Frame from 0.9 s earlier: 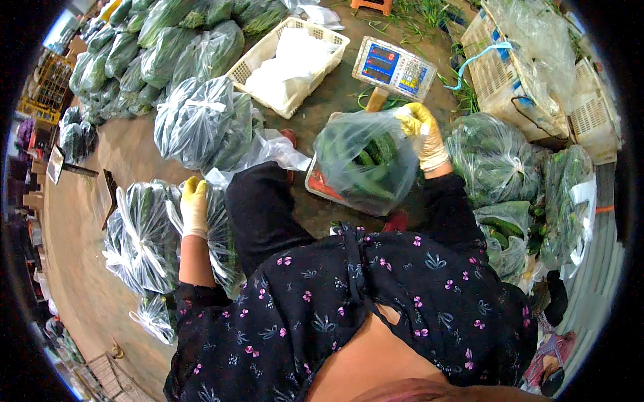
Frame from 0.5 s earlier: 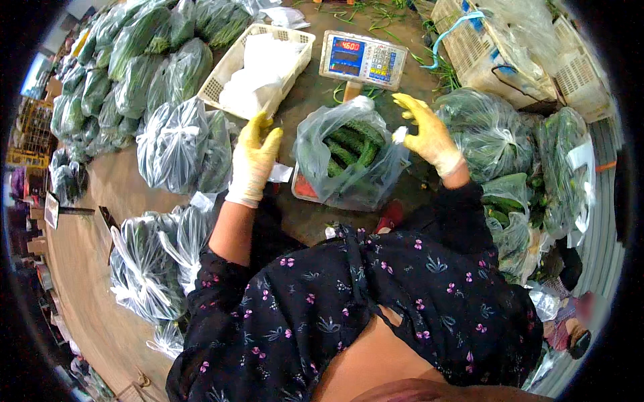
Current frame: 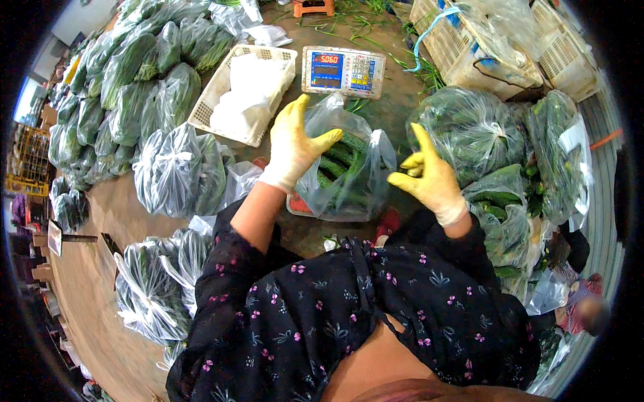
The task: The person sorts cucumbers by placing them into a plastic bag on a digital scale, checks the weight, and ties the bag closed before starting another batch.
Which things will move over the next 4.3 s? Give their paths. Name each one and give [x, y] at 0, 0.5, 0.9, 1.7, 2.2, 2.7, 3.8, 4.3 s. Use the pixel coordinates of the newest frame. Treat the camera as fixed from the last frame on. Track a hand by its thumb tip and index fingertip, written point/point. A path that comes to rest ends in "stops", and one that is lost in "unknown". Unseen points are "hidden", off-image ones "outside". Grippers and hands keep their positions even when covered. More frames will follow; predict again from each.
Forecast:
clear plastic bag of cucumbers: [342, 164] [344, 177] [345, 198] [343, 195] [331, 186] [342, 190] [335, 186] [334, 188]
left hand: [334, 130]/[303, 98] [307, 137]/[309, 150] [299, 209]/[320, 201] [313, 164]/[316, 162] [293, 174]/[284, 176] [303, 163]/[311, 164] [314, 138]/[313, 134] [307, 147]/[302, 148]
right hand: [391, 179]/[414, 128] [420, 127]/[398, 121] [387, 193]/[373, 180] [350, 189]/[350, 163] [371, 179]/[375, 173] [375, 145]/[363, 143] [342, 193]/[343, 195] [353, 199]/[360, 207]

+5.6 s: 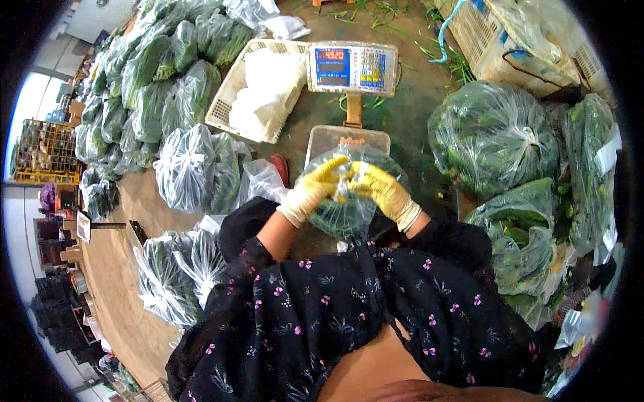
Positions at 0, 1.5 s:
left hand: [342, 187]/[346, 160] [356, 197]/[346, 191]
right hand: [364, 179]/[353, 169] [390, 178]/[386, 178]

